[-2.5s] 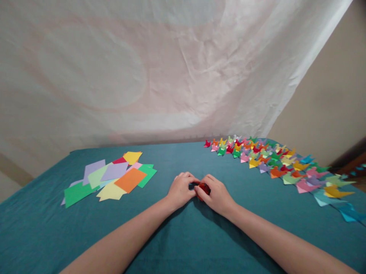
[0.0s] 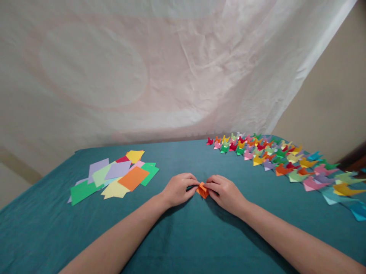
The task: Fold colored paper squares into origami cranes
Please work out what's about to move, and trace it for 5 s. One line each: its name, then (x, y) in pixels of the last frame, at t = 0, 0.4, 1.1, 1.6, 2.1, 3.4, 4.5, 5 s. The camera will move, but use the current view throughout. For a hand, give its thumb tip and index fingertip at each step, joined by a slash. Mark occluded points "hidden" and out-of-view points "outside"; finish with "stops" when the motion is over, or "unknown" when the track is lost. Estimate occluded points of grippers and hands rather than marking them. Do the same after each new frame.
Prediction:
left hand: (197, 188)/(203, 187) (200, 188)/(198, 189) (198, 190)/(198, 189) (198, 190)/(200, 189) (197, 189)/(200, 189) (203, 192)/(201, 191) (203, 192)/(201, 191) (205, 194)/(204, 194)

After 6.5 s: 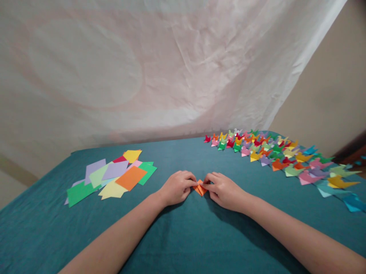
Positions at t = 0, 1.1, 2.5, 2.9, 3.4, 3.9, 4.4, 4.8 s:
folded orange origami paper: (200, 188) (199, 188) (201, 188) (200, 187) (199, 188) (201, 180) (203, 182) (202, 184)
left hand: (190, 187)/(200, 187) (193, 186)/(199, 186) (194, 186)/(199, 186) (194, 186)/(200, 183) (199, 186)/(198, 184) (198, 183)/(198, 181) (200, 187)/(202, 187) (198, 189)/(204, 188)
right hand: (210, 190)/(201, 190) (206, 194)/(198, 189) (212, 183)/(205, 183) (202, 191)/(205, 184) (202, 192)/(203, 184) (208, 183)/(207, 184) (207, 186)/(208, 190) (203, 190)/(203, 191)

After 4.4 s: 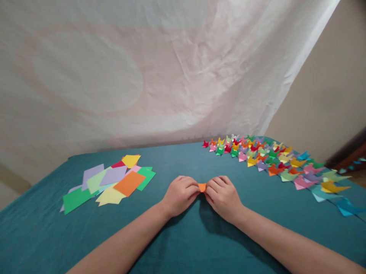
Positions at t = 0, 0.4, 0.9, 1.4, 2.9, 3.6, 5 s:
left hand: (199, 192)/(201, 193) (198, 195)/(203, 194) (199, 196)/(203, 193) (200, 196)/(203, 191) (200, 196)/(204, 190) (202, 195)/(204, 187) (202, 189)/(204, 184)
right hand: (206, 191)/(207, 196) (202, 195)/(202, 196) (211, 185)/(211, 186) (211, 188)/(213, 190) (211, 188)/(211, 188) (207, 190)/(203, 188) (207, 185)/(203, 183)

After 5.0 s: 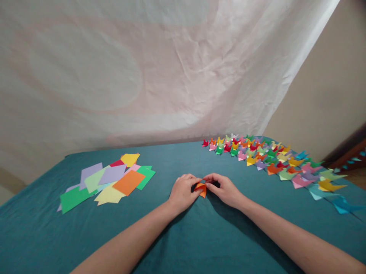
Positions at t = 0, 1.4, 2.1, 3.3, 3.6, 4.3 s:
left hand: (202, 188)/(204, 182) (201, 186)/(203, 179) (204, 186)/(209, 185) (201, 192)/(209, 188) (202, 192)/(208, 189) (200, 197)/(209, 190)
right hand: (207, 184)/(203, 181) (202, 187)/(202, 184) (204, 185)/(203, 187) (206, 188)/(204, 188) (206, 188)/(204, 189) (214, 189)/(205, 190)

